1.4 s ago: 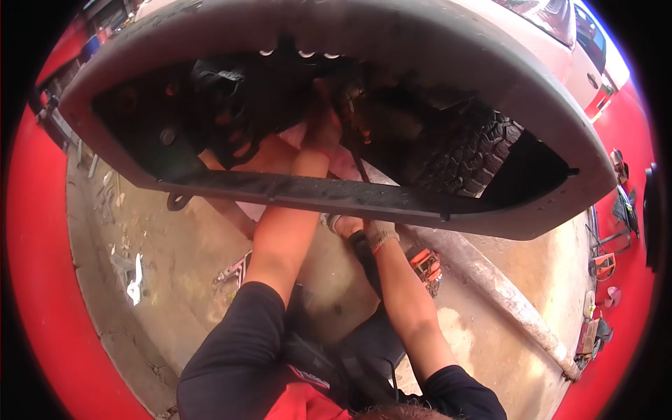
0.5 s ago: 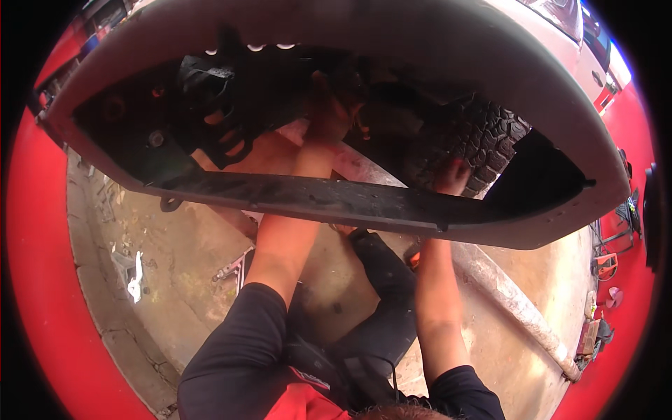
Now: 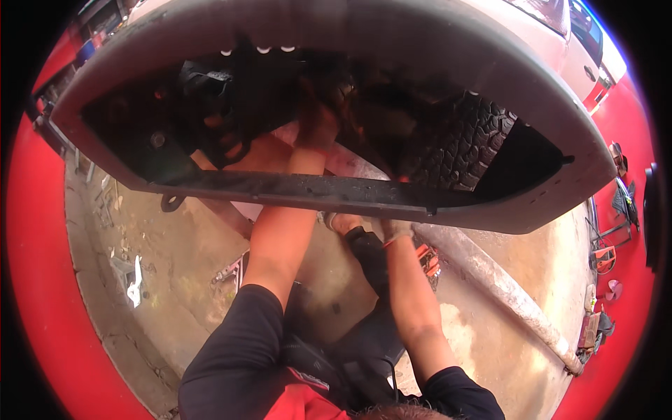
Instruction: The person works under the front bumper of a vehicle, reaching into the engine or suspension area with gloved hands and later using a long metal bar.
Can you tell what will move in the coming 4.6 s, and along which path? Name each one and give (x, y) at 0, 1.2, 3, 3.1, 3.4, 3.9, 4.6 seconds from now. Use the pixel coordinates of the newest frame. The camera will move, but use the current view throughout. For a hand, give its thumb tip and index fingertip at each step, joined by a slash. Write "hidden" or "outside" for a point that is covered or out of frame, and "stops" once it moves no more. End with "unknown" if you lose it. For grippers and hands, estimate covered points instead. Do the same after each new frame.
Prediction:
long metal wrench bar: (370, 155) (312, 165) (333, 151) (342, 146) (361, 100) (355, 96) (305, 163)
left hand: (265, 81)/(291, 78) (267, 83)/(288, 82) (266, 86)/(288, 84) (271, 81)/(282, 74) (283, 79)/(296, 77) (265, 76)/(291, 70) (262, 84)/(286, 90)
right hand: (373, 176)/(365, 175) (333, 190)/(328, 188) (374, 172)/(369, 171) (391, 160)/(387, 158) (409, 129)/(409, 126) (407, 127)/(410, 124) (324, 193)/(318, 189)

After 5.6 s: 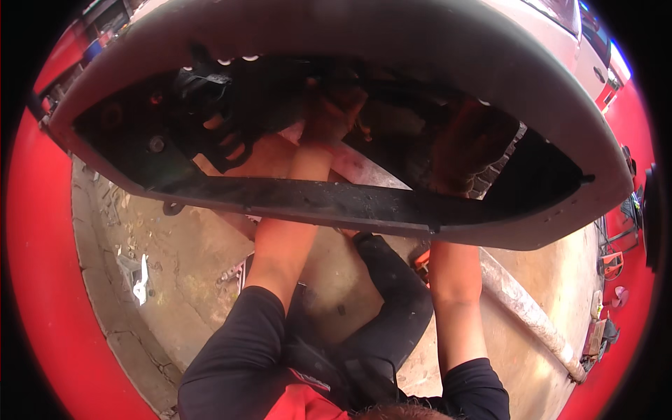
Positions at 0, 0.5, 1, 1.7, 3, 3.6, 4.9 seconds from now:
long metal wrench bar: (407, 94) (399, 121) (347, 162) hidden (375, 163) (394, 166) (367, 153)
left hand: (336, 78)/(352, 74) (314, 72)/(345, 71) (311, 76)/(339, 82) (327, 183)/(325, 175) (397, 203)/(401, 208) (409, 211)/(414, 205) (365, 204)/(365, 194)
right hand: (463, 119)/(468, 107) (447, 155)/(452, 143) (360, 196)/(360, 189) (336, 124)/(342, 114) (335, 99)/(331, 78) (342, 114)/(348, 113) (353, 175)/(353, 168)

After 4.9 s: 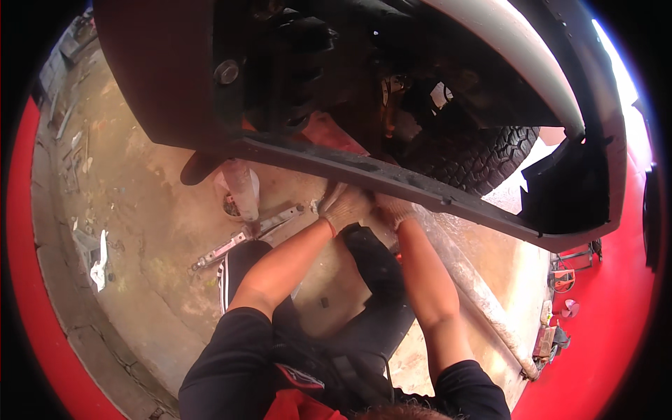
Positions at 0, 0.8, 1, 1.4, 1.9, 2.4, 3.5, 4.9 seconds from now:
long metal wrench bar: (386, 149) (432, 119) (448, 119) (427, 120) (379, 145) (388, 131) (445, 114) (394, 134)
left hand: (372, 198)/(372, 188) (354, 177)/(359, 169) (352, 177)/(355, 170) (346, 175)/(350, 168) (320, 199)/(318, 184) (311, 200)/(306, 182) (329, 195)/(333, 178) (319, 205)/(319, 187)
right hand: (369, 167)/(367, 160) (458, 127)/(464, 119) (473, 125)/(478, 119) (446, 134)/(452, 127) (356, 145)/(364, 137) (382, 149)/(384, 148) (453, 114)/(463, 118) (385, 154)/(385, 150)

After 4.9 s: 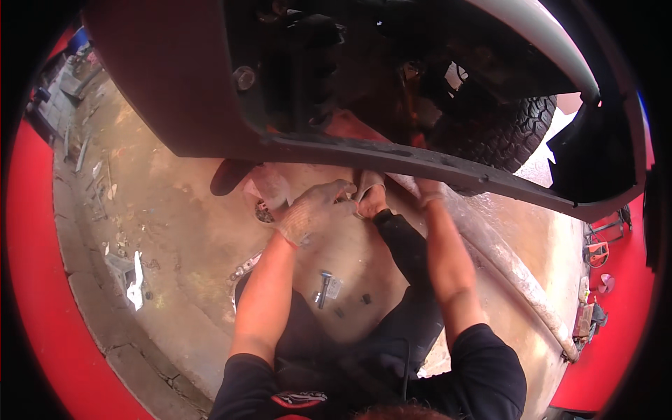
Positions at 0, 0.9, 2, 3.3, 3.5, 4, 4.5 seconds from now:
long metal wrench bar: (414, 124) (456, 110) (453, 109) (454, 103) (456, 100) (459, 104) (452, 96)
left hand: (350, 203)/(349, 185) (355, 204)/(355, 186) (365, 207)/(365, 190) (349, 210)/(347, 192) (351, 209)/(349, 192) (353, 208)/(348, 191) (353, 213)/(352, 196)
right hand: (408, 145)/(408, 140) (468, 112)/(475, 116) (455, 122)/(450, 124) (458, 102)/(467, 114) (465, 102)/(469, 106) (472, 106)/(476, 109) (464, 97)/(476, 101)

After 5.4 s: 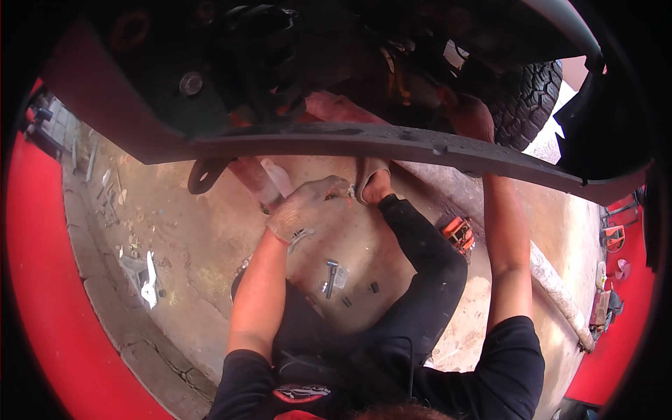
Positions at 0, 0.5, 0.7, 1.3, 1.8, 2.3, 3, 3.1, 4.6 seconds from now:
long metal wrench bar: (433, 86) (430, 85) (429, 86) (432, 87) (446, 72) (450, 69) (437, 81) (438, 82) (435, 87)
right hand: (440, 86)/(446, 99) (440, 88)/(444, 96) (428, 101)/(436, 100) (443, 94)/(452, 105) (457, 76)/(466, 85) (464, 68)/(475, 76) (445, 86)/(448, 101) (446, 86)/(448, 100) (439, 94)/(446, 102)

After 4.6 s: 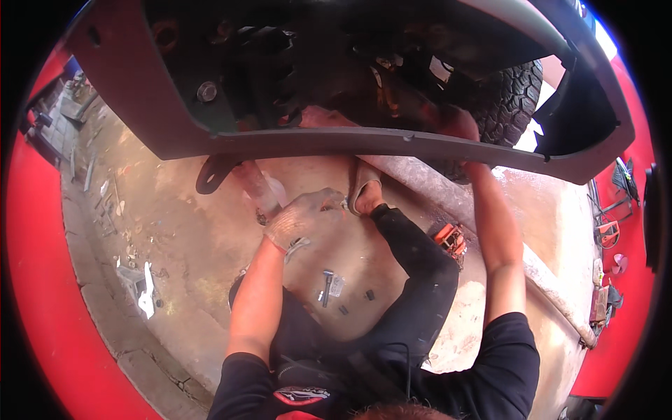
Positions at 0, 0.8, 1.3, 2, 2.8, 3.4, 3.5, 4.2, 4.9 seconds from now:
long metal wrench bar: (420, 100) (438, 84) (437, 81) (431, 86) (424, 94) (416, 94) (414, 94) (346, 112) (415, 94)
left hand: (337, 213)/(340, 199) (336, 210)/(334, 196) (335, 212)/(335, 195) (334, 212)/(334, 197) (333, 217)/(334, 194) (320, 95)/(309, 62) (329, 117)/(304, 93) (388, 146)/(308, 102) (363, 143)/(324, 96)
right hand: (424, 106)/(432, 114) (454, 86)/(456, 79) (442, 85)/(465, 86) (443, 94)/(451, 94) (430, 98)/(435, 98) (428, 98)/(427, 99) (426, 99)/(426, 98) (340, 127)/(344, 120) (428, 101)/(427, 99)

